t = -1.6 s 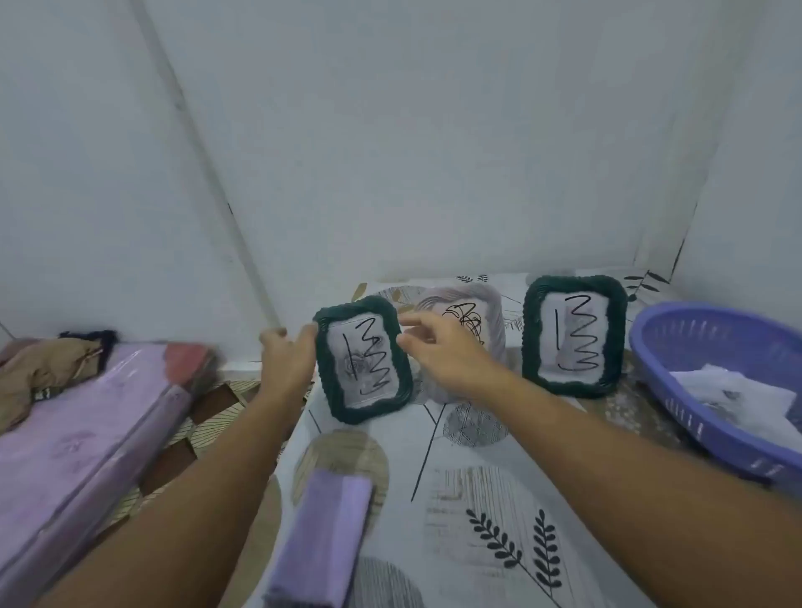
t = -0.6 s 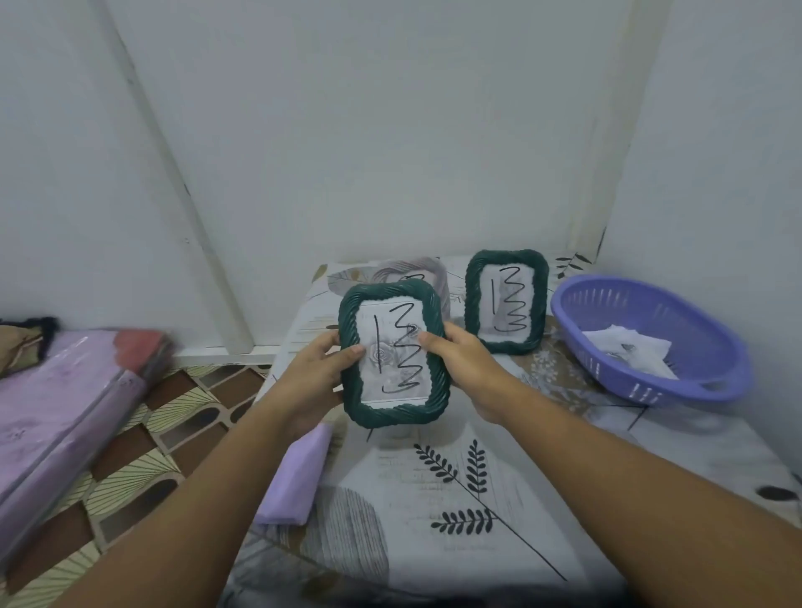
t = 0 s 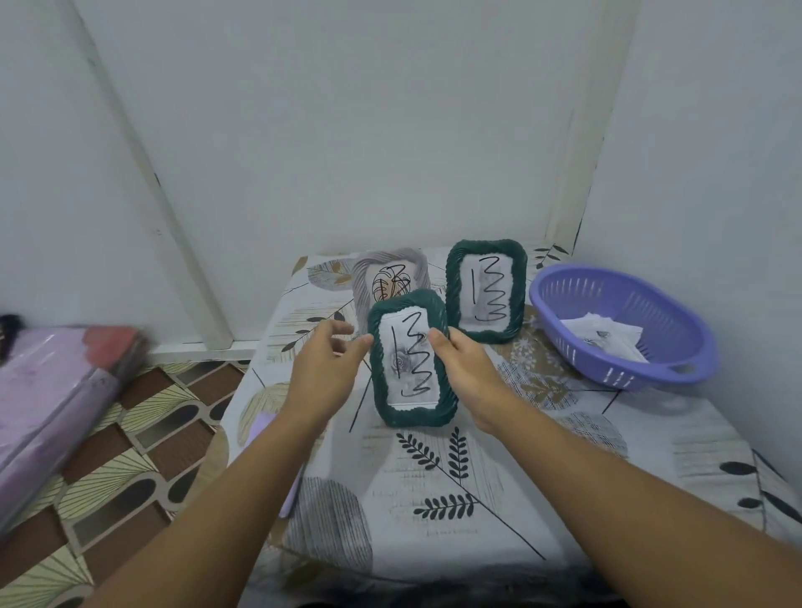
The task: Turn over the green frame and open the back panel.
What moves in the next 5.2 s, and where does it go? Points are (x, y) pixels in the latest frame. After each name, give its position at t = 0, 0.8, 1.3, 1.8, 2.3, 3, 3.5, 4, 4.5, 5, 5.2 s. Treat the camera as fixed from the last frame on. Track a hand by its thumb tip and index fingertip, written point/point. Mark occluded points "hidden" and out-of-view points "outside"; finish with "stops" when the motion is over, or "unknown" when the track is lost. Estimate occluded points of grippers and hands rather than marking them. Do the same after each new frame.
green woven picture frame: (411, 359) (390, 362) (410, 411) (420, 429) (421, 431) (419, 431) (418, 431) (419, 431) (417, 422) stops
brown cardboard back panel: hidden (392, 363) (409, 410) (418, 426) (420, 429) (418, 429) (417, 428) (417, 427) (416, 419) stops
left hand: (367, 329)/(355, 328) (363, 353)/(370, 334) (363, 411)/(366, 415) (370, 382)/(362, 386) (380, 381)/(374, 384) (366, 383)/(370, 387) (365, 382)/(369, 387) (370, 399)/(356, 409) (383, 410)/(372, 405) (400, 485)/(388, 459) (398, 484)/(388, 460)
right hand: (433, 328)/(418, 338) (413, 325)/(404, 321) (420, 387)/(438, 379) (440, 378)/(445, 378) (437, 371)/(451, 382) (438, 370)/(450, 382) (449, 373)/(450, 385) (448, 388)/(451, 380) (444, 403)/(448, 400) (447, 469)/(452, 448) (452, 469)/(457, 453)

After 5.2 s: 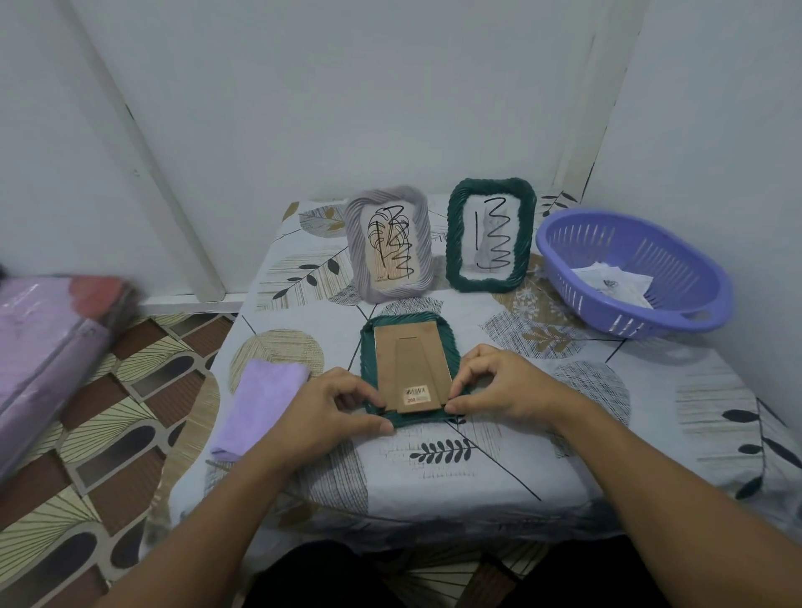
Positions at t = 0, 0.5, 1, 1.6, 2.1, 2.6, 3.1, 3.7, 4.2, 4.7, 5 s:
brown cardboard back panel: (411, 366) (412, 367) (411, 367) (411, 366) (414, 366) (413, 366) (400, 366) (402, 350) (402, 356) (405, 341) (445, 337)
left hand: (394, 429)/(384, 406) (392, 426)/(392, 411) (389, 431)/(379, 393) (389, 429)/(378, 394) (368, 367)/(356, 358) (362, 358)/(364, 362) (357, 360)/(358, 368) (356, 335)/(362, 349) (377, 344)/(374, 356) (375, 329)/(379, 341) (353, 337)/(347, 336)
right hand: (450, 415)/(455, 399) (451, 412)/(454, 398) (456, 421)/(449, 398) (462, 419)/(447, 404) (454, 357)/(456, 346) (444, 343)/(448, 344) (382, 368)/(411, 337) (383, 342)/(410, 321) (380, 348)/(413, 325) (400, 324)/(432, 293) (443, 323)/(471, 289)

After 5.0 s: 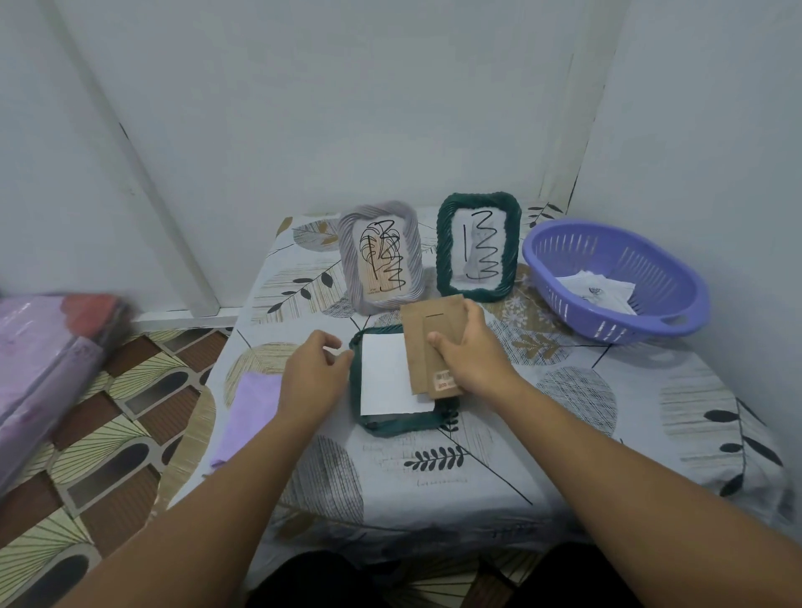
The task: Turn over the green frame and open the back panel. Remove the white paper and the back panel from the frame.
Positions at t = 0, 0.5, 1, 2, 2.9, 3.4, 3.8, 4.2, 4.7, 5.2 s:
green woven picture frame: (401, 380) (398, 377) (397, 377) (395, 377) (410, 365) stops
brown cardboard back panel: (436, 346) (480, 362) (472, 367) (495, 372) stops
white paper sheet: (388, 374) (388, 374) (388, 374) (395, 368) (422, 324) (523, 291) (585, 302) (598, 314) (602, 319) (585, 310)
left hand: (347, 348)/(341, 348) (344, 360)/(345, 365) (345, 359)/(344, 362) (381, 372)/(357, 369) (374, 321)/(365, 330) (454, 310)/(452, 320) (512, 319)/(508, 325) (542, 329)/(531, 328) (547, 333)/(527, 318) (462, 308)/(452, 313)
right hand: (434, 333)/(460, 299) (471, 343)/(494, 325) (468, 341)/(483, 321) (399, 370)/(423, 355) (439, 311)/(438, 322) (534, 272)/(540, 264) (593, 304)/(589, 304) (595, 305)/(589, 309) (593, 313)/(587, 315) (527, 304)/(533, 290)

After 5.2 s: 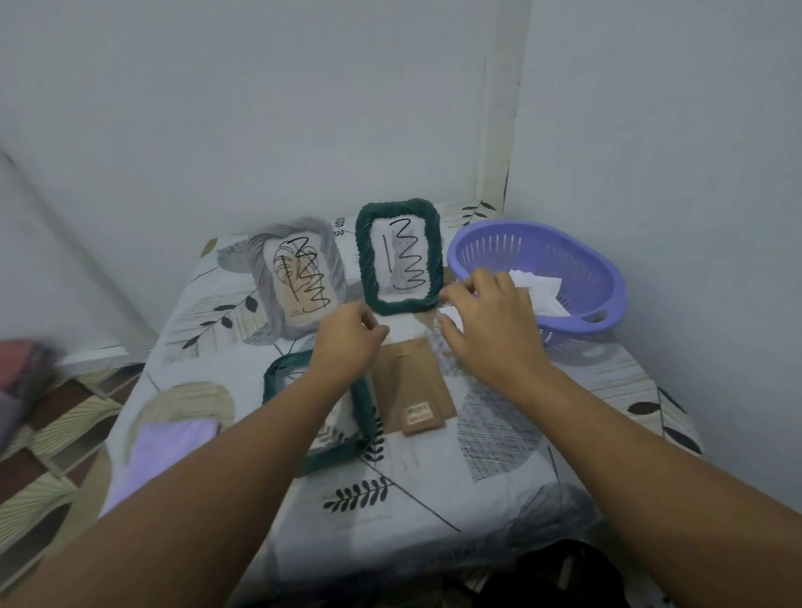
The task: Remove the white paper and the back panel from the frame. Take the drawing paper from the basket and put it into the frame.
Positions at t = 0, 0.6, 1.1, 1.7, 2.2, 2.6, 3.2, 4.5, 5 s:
drawing paper with gray sketch: (539, 293) (539, 293) (539, 293) (516, 293) (516, 284) (534, 270) (345, 276) (313, 407) (313, 408)
left hand: (386, 324)/(375, 330) (312, 392)/(297, 384) (362, 328)/(356, 333) (484, 278)/(473, 296) (484, 281)/(470, 294) (486, 281)/(470, 291) (346, 270)/(347, 267) (303, 388)/(271, 368) (302, 400)/(289, 384)
right hand: (446, 315)/(452, 299) (335, 404)/(343, 378) (450, 261)/(447, 266) (529, 322)/(540, 302) (557, 295)/(553, 297) (550, 269)/(551, 282) (366, 296)/(368, 270) (339, 379)/(346, 366) (325, 404)/(337, 376)

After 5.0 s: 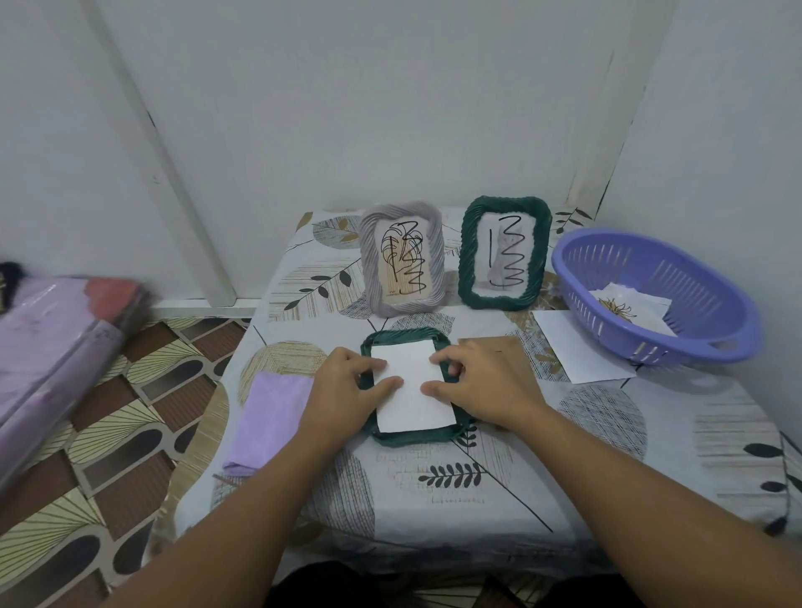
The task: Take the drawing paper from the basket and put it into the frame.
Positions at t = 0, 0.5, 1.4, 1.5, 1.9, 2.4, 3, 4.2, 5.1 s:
brown cardboard back panel: (504, 361) (504, 361) (504, 361) (504, 361) (504, 361) (504, 361) (504, 361) (493, 385) (496, 366)
drawing paper with gray sketch: (412, 385) (413, 384) (416, 382) (416, 381) (417, 381) (418, 383) (420, 390) (434, 410) (434, 410)
left hand: (399, 376)/(384, 359) (399, 376)/(370, 352) (398, 373)/(373, 348) (398, 374)/(374, 345) (398, 376)/(377, 351) (399, 375)/(377, 351) (399, 402)/(392, 380) (364, 353)/(363, 352) (365, 362)/(365, 356)
right hand: (422, 384)/(431, 360) (421, 368)/(442, 347) (422, 369)/(441, 348) (426, 369)/(443, 345) (422, 374)/(436, 340) (422, 377)/(438, 343) (430, 408)/(429, 363) (474, 339)/(474, 334) (489, 340)/(509, 326)

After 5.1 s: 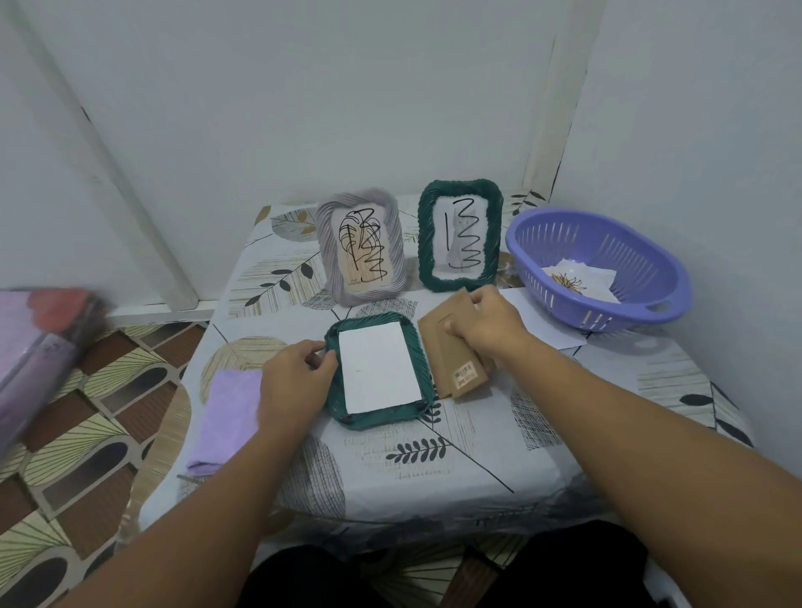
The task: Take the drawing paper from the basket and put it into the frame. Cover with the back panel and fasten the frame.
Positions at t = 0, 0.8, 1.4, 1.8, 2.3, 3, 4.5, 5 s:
brown cardboard back panel: (455, 343) (373, 344) (376, 365) (377, 365) (380, 361) (379, 367) stops
left hand: (328, 350)/(329, 345) (338, 338)/(339, 349) (345, 357)/(344, 368) (348, 359)/(340, 363) (334, 374)/(329, 398) (345, 361)/(338, 367) (358, 359)/(339, 350) (359, 361)/(331, 334)
right hand: (448, 320)/(467, 305) (398, 318)/(397, 312) (393, 355)/(399, 337) (393, 354)/(398, 338) (409, 343)/(406, 341) (406, 351)/(408, 349) (393, 362)/(412, 325) (396, 366)/(406, 318)

